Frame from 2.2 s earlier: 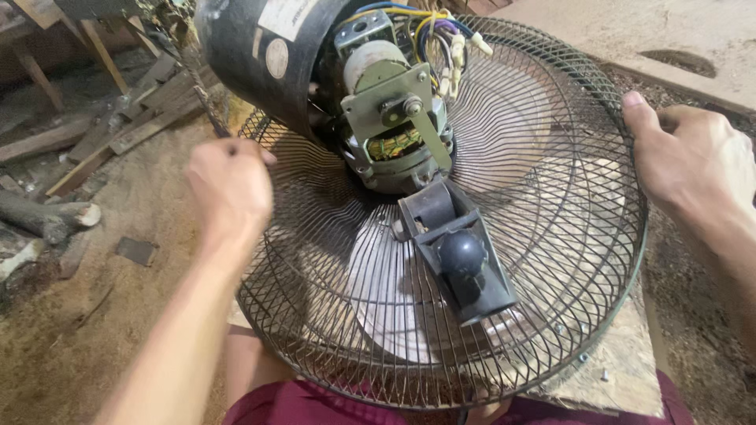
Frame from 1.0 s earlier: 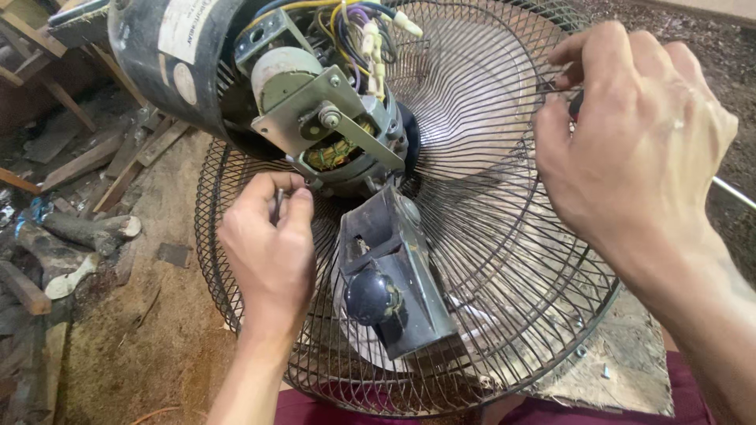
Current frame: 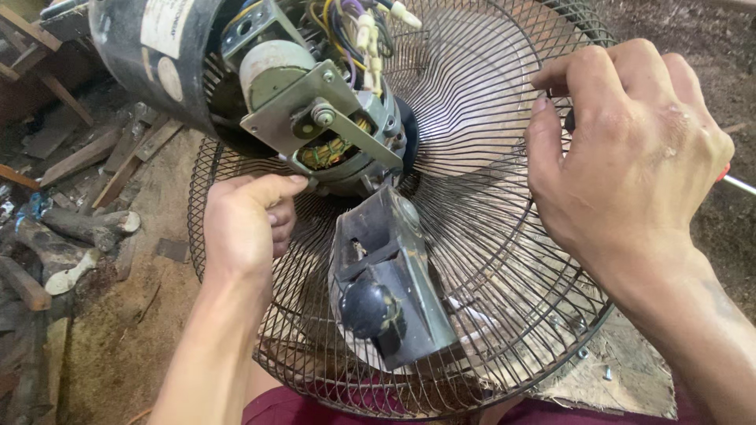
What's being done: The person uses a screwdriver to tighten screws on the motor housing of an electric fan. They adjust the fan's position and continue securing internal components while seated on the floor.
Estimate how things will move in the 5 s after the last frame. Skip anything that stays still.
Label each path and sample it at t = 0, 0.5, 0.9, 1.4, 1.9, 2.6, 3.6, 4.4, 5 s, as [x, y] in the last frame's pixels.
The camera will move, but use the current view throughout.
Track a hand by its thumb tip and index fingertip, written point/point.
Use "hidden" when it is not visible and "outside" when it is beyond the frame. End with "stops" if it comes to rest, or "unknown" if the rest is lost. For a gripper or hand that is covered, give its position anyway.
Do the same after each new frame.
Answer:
red-handled screwdriver: [706, 165] [707, 158] [649, 143] [605, 111] [557, 117] [712, 164] [473, 98] [476, 162] [175, 184]
small thin metal rod: hidden hidden hidden hidden hidden [310, 184] [317, 147] [281, 163] [279, 189]
left hand: [293, 176]/[270, 204] [293, 184]/[314, 187] [284, 184]/[311, 183] [280, 177]/[313, 175] [291, 186]/[285, 170] [290, 146]/[306, 141] [302, 148]/[309, 155] [289, 163]/[294, 163] [297, 174]/[293, 171]
right hand: [552, 105]/[561, 96] [564, 112]/[564, 79] [587, 133]/[601, 80] [592, 122]/[592, 91] [546, 133]/[535, 103] [683, 58]/outside unknown

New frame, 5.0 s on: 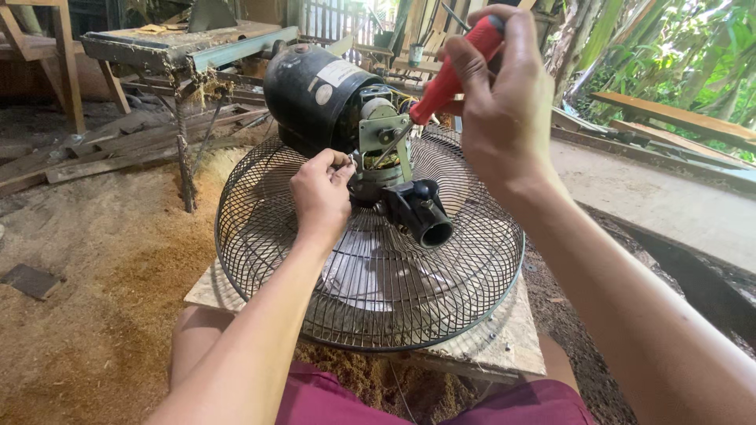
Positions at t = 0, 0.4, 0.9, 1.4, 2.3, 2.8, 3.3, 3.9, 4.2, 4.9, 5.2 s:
red-handled screwdriver: [430, 102] [401, 81] [394, 85] [395, 84] [367, 77] [366, 82] [382, 81] [361, 78] [363, 83] [370, 83] [371, 82]
left hand: [353, 164]/[350, 162] [356, 167]/[353, 165] [356, 168]/[354, 168] [357, 169]/[354, 168] [351, 171]/[350, 168] [313, 163]/[332, 160] [341, 165]/[344, 163] [348, 168]/[349, 170] [333, 159]/[345, 163] [353, 167]/[351, 171] [353, 167]/[351, 169]
right hand: [453, 39]/[470, 28] [408, 14]/[425, 16] [393, 22]/[412, 23] [397, 19]/[410, 25] [372, 8]/outside [363, 23]/outside [384, 28]/[378, 23] [353, 24]/[343, 2] [372, 20]/outside [365, 18]/outside [373, 5]/outside

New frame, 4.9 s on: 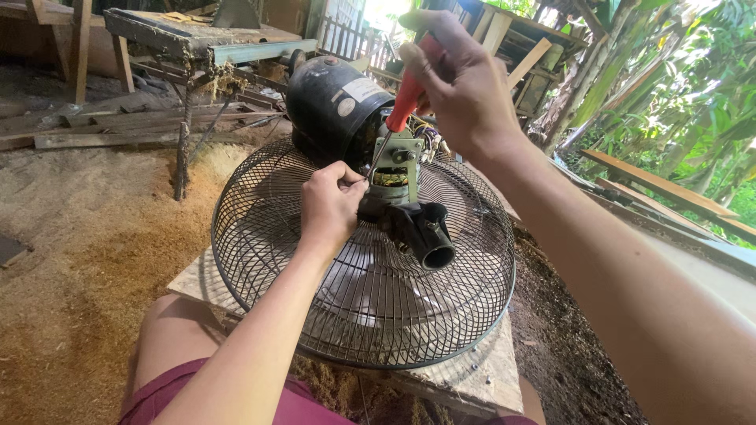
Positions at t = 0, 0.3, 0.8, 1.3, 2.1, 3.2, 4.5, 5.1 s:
left hand: [365, 182]/[362, 186] [365, 182]/[362, 185] [366, 182]/[363, 186] [366, 185]/[362, 186] [365, 184]/[363, 186] [368, 181]/[364, 186] [343, 180]/[360, 182] [352, 184]/[360, 181]
right hand: [410, 52]/[402, 30] [421, 43]/[408, 35] [412, 65]/[415, 58] [411, 57]/[410, 52] [426, 47]/[395, 31] [406, 50]/[396, 55] [402, 70]/[422, 46] [393, 76]/[403, 67]

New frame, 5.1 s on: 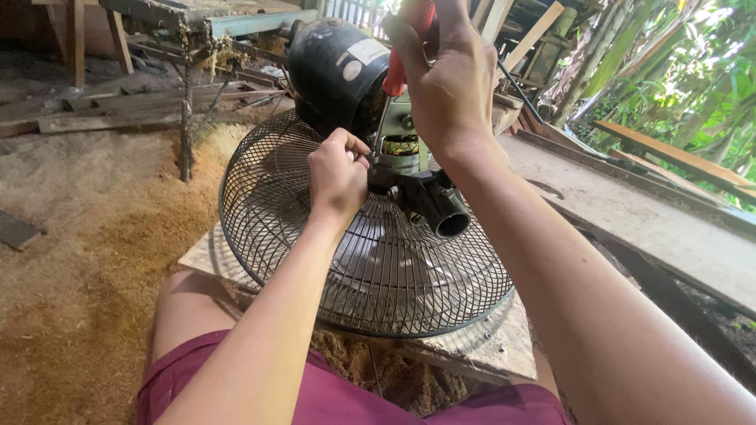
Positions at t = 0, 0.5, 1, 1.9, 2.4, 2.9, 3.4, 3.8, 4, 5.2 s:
red-handled screwdriver: [396, 73] [396, 75] [402, 71] [394, 75] [397, 75] [392, 75] [397, 73] [396, 9] [391, 69] [411, 63]
left hand: [356, 155]/[364, 151] [360, 156]/[363, 150] [361, 158]/[365, 153] [372, 154]/[366, 153] [373, 155]/[368, 156] [373, 151]/[371, 157] [376, 152]/[376, 157] [377, 151]/[376, 159] [378, 153]/[376, 157] [378, 157]/[374, 162]
right hand: [398, 26]/[409, 14] [402, 10]/[407, 25] outside/[417, 7] [401, 3]/outside [410, 14]/[416, 16] [393, 23]/outside [397, 13]/outside outside [414, 43]/outside [434, 15]/outside

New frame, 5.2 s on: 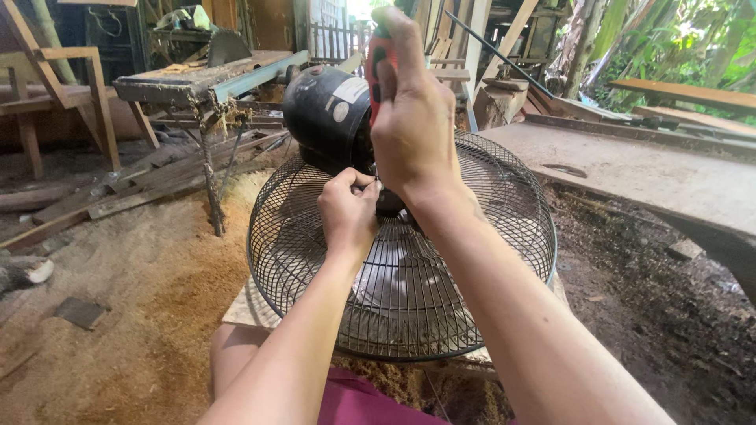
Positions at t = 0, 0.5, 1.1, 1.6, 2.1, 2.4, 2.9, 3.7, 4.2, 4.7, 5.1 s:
red-handled screwdriver: [376, 100] [364, 60] [369, 57] [356, 80] [362, 108] [369, 108] [364, 78] [346, 84] [353, 107] [359, 92] [356, 60]
right hand: [385, 52]/[374, 19] [342, 61]/[354, 4] [367, 61]/[366, 5] [347, 73]/[350, 19] [365, 58]/[367, 18] [364, 58]/[381, 17] [375, 53]/[368, 43] [332, 65]/[350, 4] [364, 72]/[370, 38] [354, 64]/[358, 12] [355, 69]/[355, 18]

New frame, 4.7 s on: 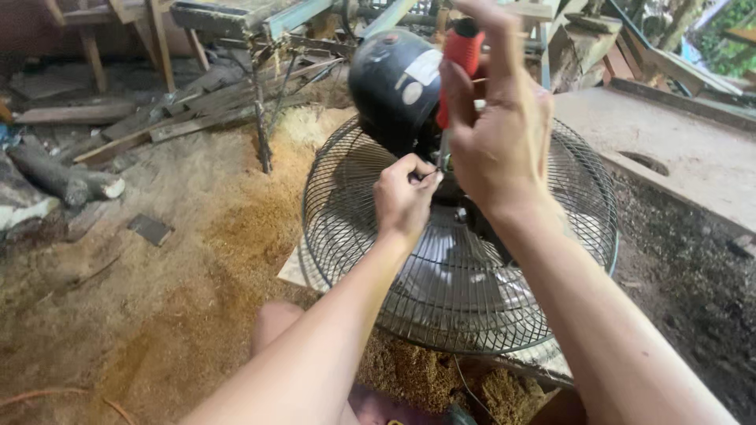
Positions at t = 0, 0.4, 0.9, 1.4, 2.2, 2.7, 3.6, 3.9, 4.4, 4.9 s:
red-handled screwdriver: [449, 100] [453, 63] [422, 65] hidden hidden hidden [493, 56] [493, 63] [470, 98] [468, 111]
left hand: [440, 173]/[432, 177] [436, 170]/[429, 184] [425, 178]/[414, 181] [426, 170]/[424, 184] [430, 170]/[422, 182] [427, 172]/[417, 181] [436, 172]/[425, 180] [436, 172]/[430, 175] [446, 156]/[437, 153] [449, 149]/[441, 156]
right hand: [448, 66]/[468, 9] [448, 71]/[463, 17] [407, 79]/[433, 28] [438, 58]/[441, 57] [451, 81]/[458, 88] [469, 67]/[472, 64] [470, 61]/[516, 26] [469, 64]/[516, 34] [477, 57]/[486, 52] [473, 91]/[492, 60]

